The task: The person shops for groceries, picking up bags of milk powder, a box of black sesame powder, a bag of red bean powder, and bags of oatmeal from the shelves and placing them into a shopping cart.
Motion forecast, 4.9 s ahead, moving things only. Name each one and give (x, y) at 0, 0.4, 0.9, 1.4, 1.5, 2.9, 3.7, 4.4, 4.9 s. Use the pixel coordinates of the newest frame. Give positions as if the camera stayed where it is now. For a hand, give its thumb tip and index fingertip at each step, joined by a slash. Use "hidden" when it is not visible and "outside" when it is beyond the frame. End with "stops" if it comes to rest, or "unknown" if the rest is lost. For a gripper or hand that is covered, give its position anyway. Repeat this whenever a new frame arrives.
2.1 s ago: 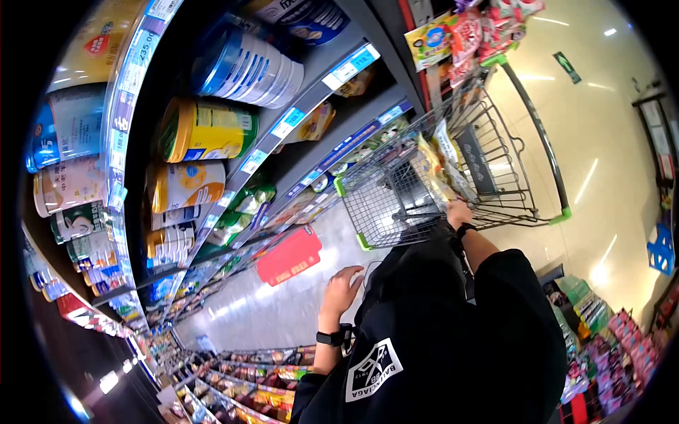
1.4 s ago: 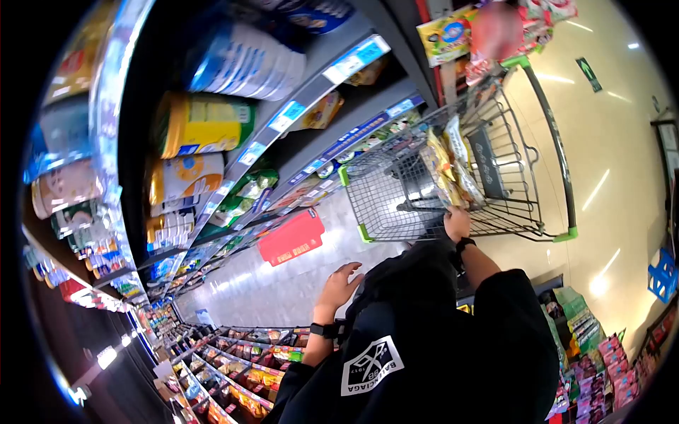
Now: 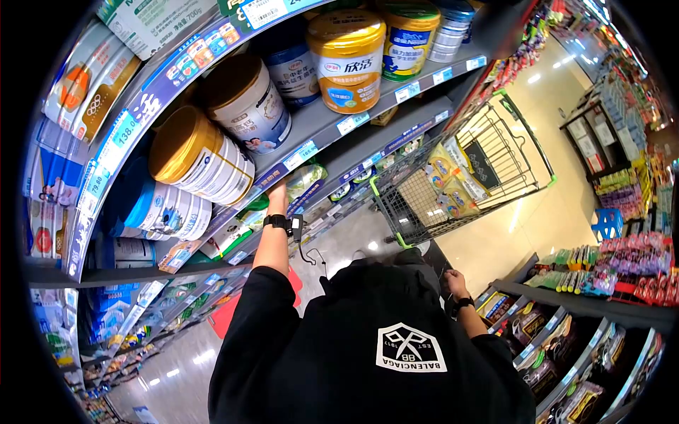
green milk powder bag: (304, 178) (324, 163) (382, 180) (424, 212) (424, 208) (437, 179) (441, 175) stops
green milk powder bag: (256, 209) (256, 209) (256, 209) (256, 209) (256, 209) (256, 209) (256, 209) (266, 214) (267, 219)
left hand: (278, 166)/(267, 164) (301, 165)/(295, 162) (360, 185)/(356, 190) (410, 210)/(406, 201) (423, 201)/(420, 185) (391, 249)/(386, 245) (254, 207)/(239, 212) (224, 218)/(220, 215) (244, 231)/(240, 233)
right hand: (445, 271)/(444, 269) (445, 279)/(445, 276) (431, 221)/(447, 199) (449, 205)/(447, 201) (453, 206)/(451, 204) (459, 175)/(457, 174) (457, 226)/(455, 227) (435, 244)/(433, 242) (364, 218)/(362, 208)

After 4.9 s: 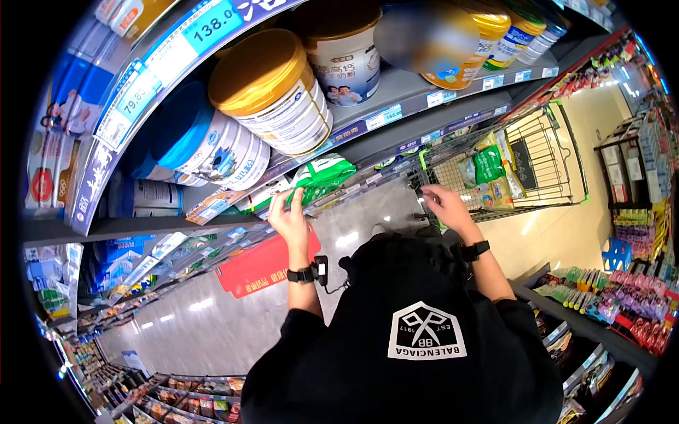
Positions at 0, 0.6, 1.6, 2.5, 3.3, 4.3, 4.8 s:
metal shopping cart with green corners: (499, 170) (499, 170) (499, 170) (502, 168) (497, 172) (444, 192) (444, 192)
green milk powder bag: (321, 177) (394, 222) (474, 180) (415, 230) stops
left hand: (300, 187)/(295, 189) (385, 218)/(376, 217) (464, 203)/(452, 189) (464, 211)/(450, 199) (376, 223)/(367, 212) (280, 270)/(275, 260) (270, 292)/(271, 278)
right hand: (429, 195)/(428, 185) (429, 216)/(432, 211) (502, 185)/(504, 186) (509, 196)/(514, 194) (443, 232)/(446, 221) (401, 306)/(398, 309) (386, 301)/(386, 300)

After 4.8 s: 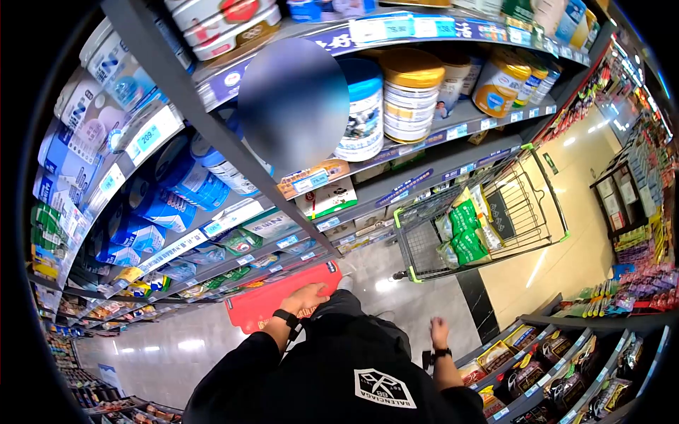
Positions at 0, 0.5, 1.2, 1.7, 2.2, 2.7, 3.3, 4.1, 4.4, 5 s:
metal shopping cart with green corners: (475, 220) (475, 220) (475, 220) (475, 220) (475, 220) (475, 220) (475, 220) (475, 220) (458, 236) (457, 229)
white milk powder bag with red lettering: (328, 199) (328, 199) (336, 209) (394, 242) (390, 293) (378, 296) (411, 256) (413, 245) stops
left hand: (327, 297)/(327, 284) (276, 299)/(272, 287) (274, 290)/(271, 282) (330, 286)/(332, 273) (370, 307)/(371, 293) (352, 283)/(360, 277) (366, 263)/(356, 246) (359, 370)/(353, 365) (359, 358)/(353, 352) (305, 310)/(299, 304)
right hand: (433, 316)/(432, 316) (344, 192)/(347, 187) (331, 195)/(336, 185) (403, 272)/(406, 257) (423, 291)/(425, 278) (410, 278)/(413, 265) (430, 240)/(431, 241) (442, 214)/(444, 212) (430, 268)/(429, 267) (422, 288)/(425, 281)

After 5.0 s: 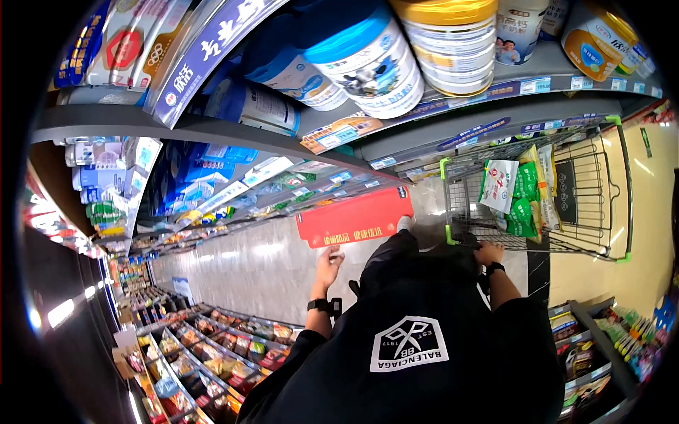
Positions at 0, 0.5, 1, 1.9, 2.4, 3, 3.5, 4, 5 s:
metal shopping cart with green corners: (530, 193) (495, 206) (460, 226) (460, 226) (460, 226) (466, 215) (460, 217) (471, 217) (471, 217)
teal and white box: hidden (305, 173) (323, 167) (375, 247) (431, 233) (424, 234) stops
green Nestle milk powder bag with blue label: (293, 176) (293, 176) (293, 176) (293, 176) (293, 176) (293, 176) (293, 176) (293, 180) (294, 212)
left hand: (343, 254)/(339, 246) (304, 175)/(296, 163) (308, 183)/(296, 161) (351, 268)/(353, 250) (336, 298)/(335, 287) (327, 286)/(327, 277) (271, 203)/(270, 195) (262, 172)/(264, 169) (261, 226)/(264, 223)
right hand: (474, 249)/(481, 241) (421, 258)/(430, 252) (433, 288)/(439, 284) (372, 270)/(381, 248) (429, 248)/(445, 236) (435, 246)/(448, 238) (401, 255)/(409, 250) (377, 306)/(377, 305) (295, 230)/(301, 204)

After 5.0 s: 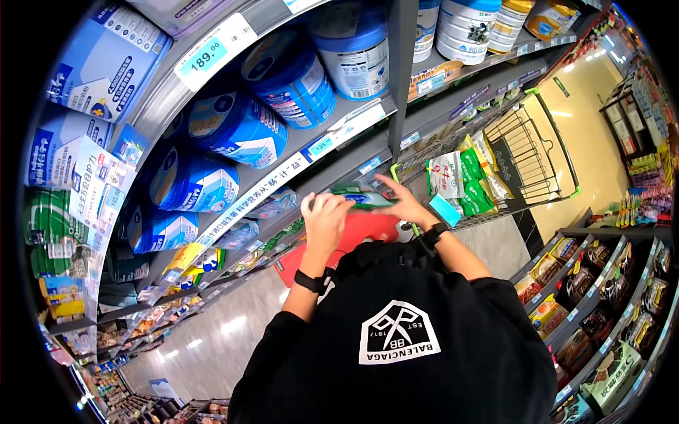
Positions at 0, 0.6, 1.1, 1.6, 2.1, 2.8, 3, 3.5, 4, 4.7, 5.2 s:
green Nestle milk powder bag with blue label: (355, 197) (391, 197) (422, 209) (455, 162) (426, 181) stops
left hand: (345, 205)/(349, 200) (388, 216)/(382, 200) (411, 227)/(402, 208) (381, 251)/(366, 238) (371, 261)/(356, 251) (336, 246)/(328, 232) (335, 251)/(330, 239) (337, 323)/(334, 323) (363, 313)/(362, 310) (314, 271)/(302, 268) (253, 209)/(246, 205)
right hand: (376, 208)/(377, 173) (417, 193)/(409, 184) (459, 184)/(464, 181) (467, 152)/(471, 153) (439, 194)/(438, 195) (440, 231)/(438, 233) (434, 229)/(433, 231) (417, 199)/(415, 203) (445, 153)/(446, 154) (438, 215)/(436, 215) (436, 232)/(434, 232)

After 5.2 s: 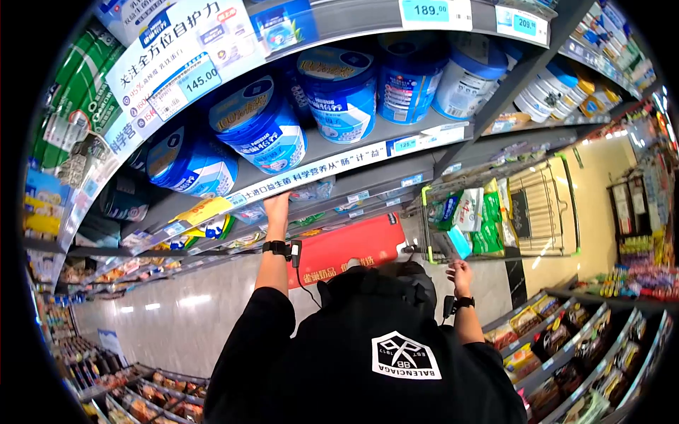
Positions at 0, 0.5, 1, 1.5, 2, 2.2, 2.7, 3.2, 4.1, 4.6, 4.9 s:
metal shopping cart with green corners: (496, 214) (496, 214) (496, 214) (496, 214) (496, 214) (496, 214) (501, 218) (491, 216) (407, 232) stops
blue milk powder bag: (311, 191) (340, 199) (388, 259) (445, 242) (448, 238) (447, 239) (438, 231) (438, 231) (438, 231) (438, 231) hidden
blue milk powder bag: (251, 213) (251, 213) (251, 213) (251, 213) (251, 213) (251, 213) (251, 213) (251, 213) (268, 227) (329, 277) (343, 255)
left hand: (292, 185)/(285, 179) (331, 213)/(330, 207) (380, 250)/(379, 245) (399, 239)/(401, 226) (400, 251)/(396, 242) (400, 255)/(396, 246) (346, 263)/(340, 253) (242, 222)/(229, 212) (248, 238)/(248, 234) (310, 281)/(314, 277) (301, 277)/(303, 269)
right hand: (456, 259)/(454, 258) (434, 277)/(444, 268) (409, 273)/(410, 252) (462, 254)/(462, 250) (463, 246)/(463, 246) (464, 244)/(464, 245) (439, 249)/(438, 248) (415, 261)/(430, 252) (379, 283)/(385, 274) (335, 286)/(335, 280) (355, 262)/(363, 263)

